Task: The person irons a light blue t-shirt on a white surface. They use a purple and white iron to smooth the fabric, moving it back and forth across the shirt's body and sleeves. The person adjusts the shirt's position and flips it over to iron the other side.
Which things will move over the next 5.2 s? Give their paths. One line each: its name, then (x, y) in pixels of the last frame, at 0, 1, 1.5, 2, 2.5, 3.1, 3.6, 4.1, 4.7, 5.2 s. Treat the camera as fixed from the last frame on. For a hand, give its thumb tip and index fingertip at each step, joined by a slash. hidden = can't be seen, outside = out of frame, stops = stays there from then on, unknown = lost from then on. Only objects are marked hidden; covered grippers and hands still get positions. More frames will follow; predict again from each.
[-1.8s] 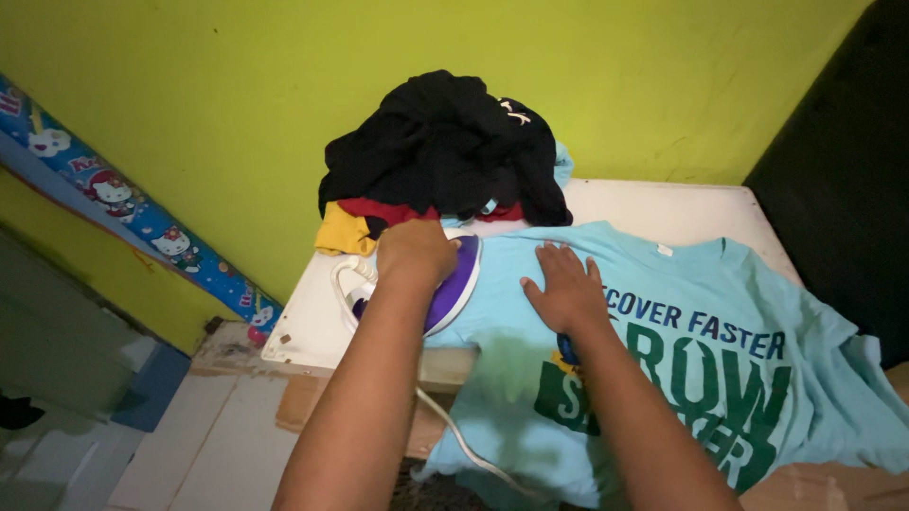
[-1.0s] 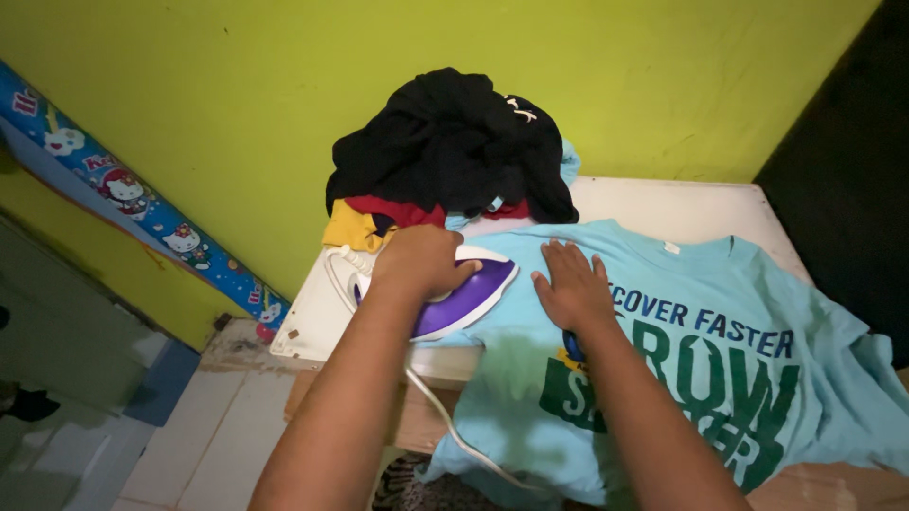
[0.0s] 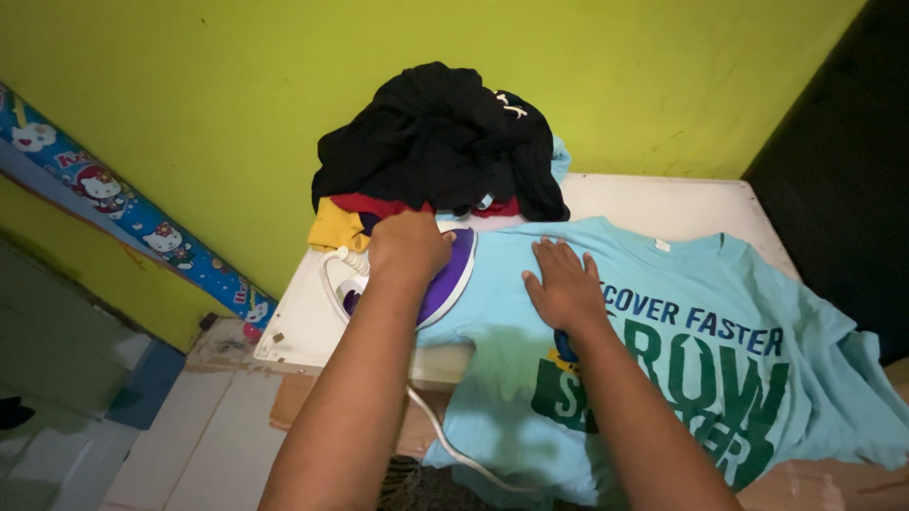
purple and white iron: (416, 280) (420, 282) (419, 278) (423, 285) (417, 273) (424, 278) (422, 265) (429, 272) (430, 265) (440, 268)
left hand: (454, 239)/(423, 237) (461, 249)/(436, 238) (460, 241)/(430, 235) (463, 257)/(440, 240) (456, 235)/(424, 233) (464, 251)/(437, 236) (462, 227)/(428, 226) (471, 247)/(446, 229) (471, 229)/(439, 226) (482, 243)/(460, 222)

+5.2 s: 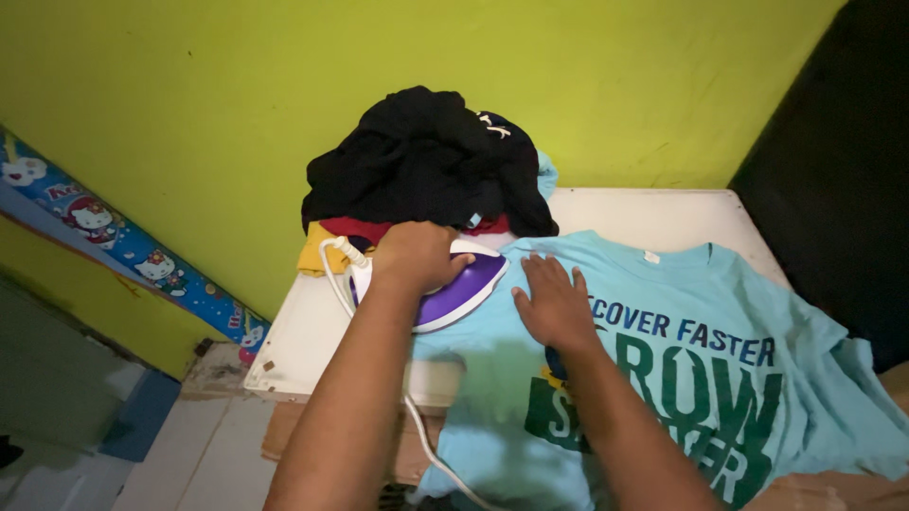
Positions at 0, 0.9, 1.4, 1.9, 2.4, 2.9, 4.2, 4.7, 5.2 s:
purple and white iron: (430, 288) (421, 293) (421, 305) (416, 304) (427, 296) (417, 337) (407, 342) (402, 333) (407, 313)
left hand: (471, 262)/(449, 242) (459, 263)/(432, 249) (457, 282)/(433, 259) (452, 274)/(422, 262) (454, 259)/(423, 246) (457, 300)/(425, 293) (447, 297)/(418, 298) (441, 288)/(412, 284) (443, 264)/(416, 265)
right hand: (517, 291)/(527, 258) (518, 288)/(528, 256) (517, 287)/(528, 255) (518, 286)/(527, 254) (520, 285)/(530, 253) (518, 283)/(529, 250) (493, 357)/(510, 310) stops

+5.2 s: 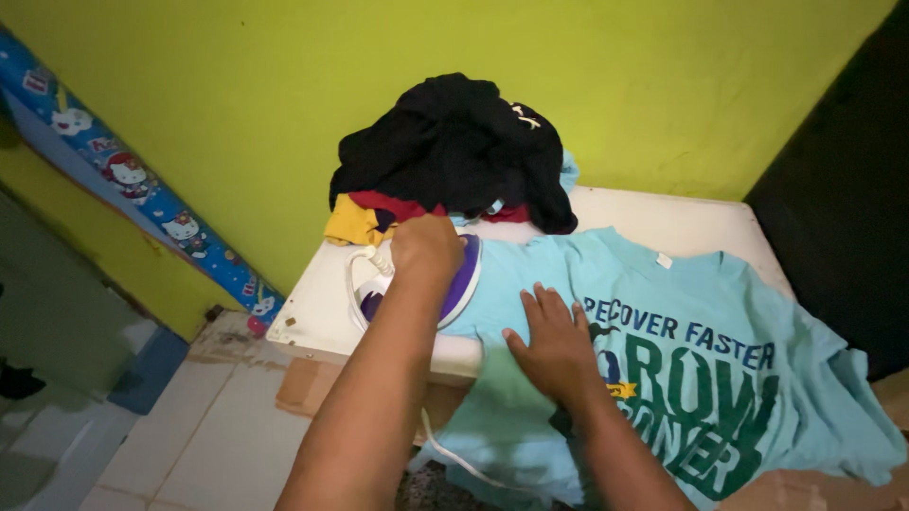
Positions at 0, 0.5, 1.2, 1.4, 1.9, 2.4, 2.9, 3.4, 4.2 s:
purple and white iron: (428, 285) (415, 302) (410, 281) (407, 284) (405, 303) (480, 278) (475, 291) stops
left hand: (465, 243)/(440, 242) (449, 257)/(422, 252) (436, 238)/(410, 239) (437, 243)/(410, 246) (438, 261)/(402, 254) (514, 241)/(481, 235) (514, 255)/(484, 250) stops
right hand: (508, 334)/(527, 293) (509, 335)/(528, 292) (513, 331)/(531, 289) (512, 329)/(531, 289) (510, 328)/(533, 286) (501, 339)/(556, 272) (505, 342)/(555, 270) (505, 338)/(548, 277) (505, 340)/(541, 285)

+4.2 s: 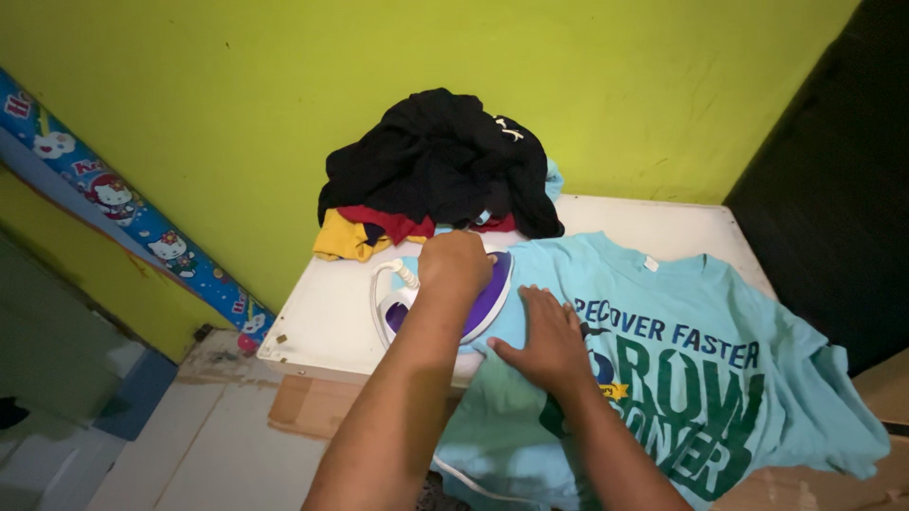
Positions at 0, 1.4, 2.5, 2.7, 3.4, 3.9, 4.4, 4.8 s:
purple and white iron: (456, 298) (450, 296) (450, 294) (448, 292) (444, 293) (441, 293) stops
left hand: (495, 258)/(470, 254) (487, 256)/(462, 252) (486, 256)/(462, 252) (486, 254)/(462, 252) (483, 254)/(460, 253) (479, 252)/(455, 250) (476, 250)/(453, 247) (473, 250)/(448, 247)

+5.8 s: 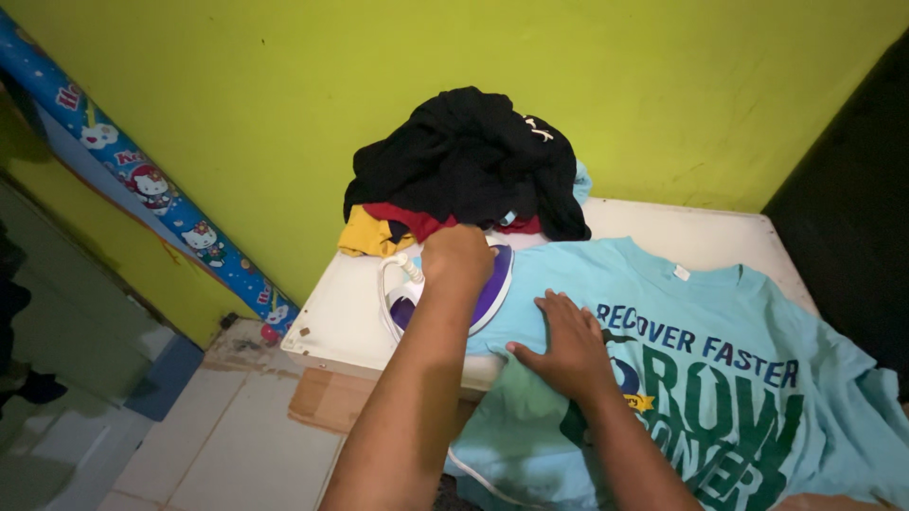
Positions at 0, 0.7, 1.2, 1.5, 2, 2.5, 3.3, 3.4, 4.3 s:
purple and white iron: (459, 291) (454, 291) (457, 293) (457, 297) (482, 272) (695, 353) outside outside outside
light blue printed t-shirt: (659, 382) (659, 382) (659, 382) (659, 382) (659, 382) (659, 382) (673, 396) (662, 386) (512, 342)
left hand: (496, 251)/(470, 247) (488, 247)/(468, 250) (495, 253)/(470, 252) (492, 262)/(465, 256) (470, 242)/(454, 243) (681, 402)/(660, 360) (696, 403)/(693, 359) (675, 397)/(674, 353) (486, 309)/(476, 279)
right hand: (510, 348)/(541, 300) (510, 350)/(541, 302) (515, 343)/(543, 301) (522, 332)/(543, 295) (555, 311)/(562, 294) (651, 458)/(677, 389) outside outside outside

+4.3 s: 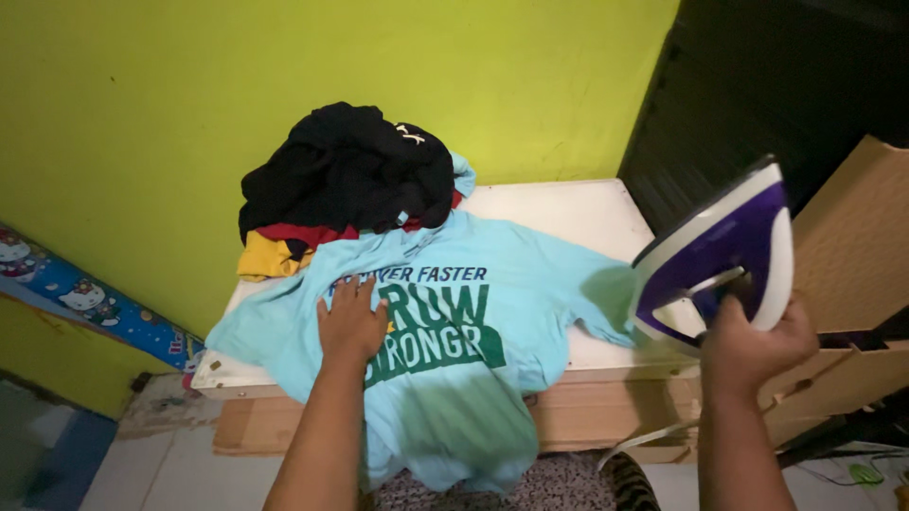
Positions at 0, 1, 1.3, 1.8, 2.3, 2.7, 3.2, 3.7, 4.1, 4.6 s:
purple and white iron: (719, 267) (710, 249) (703, 249) (697, 261) (687, 263) (683, 267) (645, 289) stops
light blue printed t-shirt: (415, 329) (413, 335) (411, 336) (410, 336) (410, 338) (410, 338) (408, 337) (417, 339) (418, 334) (429, 276)
left hand: (382, 303)/(369, 277) (505, 286)/(506, 277) (496, 284)/(500, 284) (499, 287)/(504, 291) (500, 287)/(506, 290) (497, 287)/(503, 289) (541, 310)/(542, 309) (335, 325)/(273, 284) (300, 305)/(281, 283) (157, 272)/(76, 236)
right hand: (733, 294)/(745, 288) (730, 288)/(738, 294) (727, 287)/(738, 289) (721, 295)/(733, 295) (716, 291)/(731, 292) (704, 302)/(742, 300) (582, 333)/(604, 319) (514, 318)/(560, 264) (538, 299)/(541, 272) (698, 218)/(717, 191)

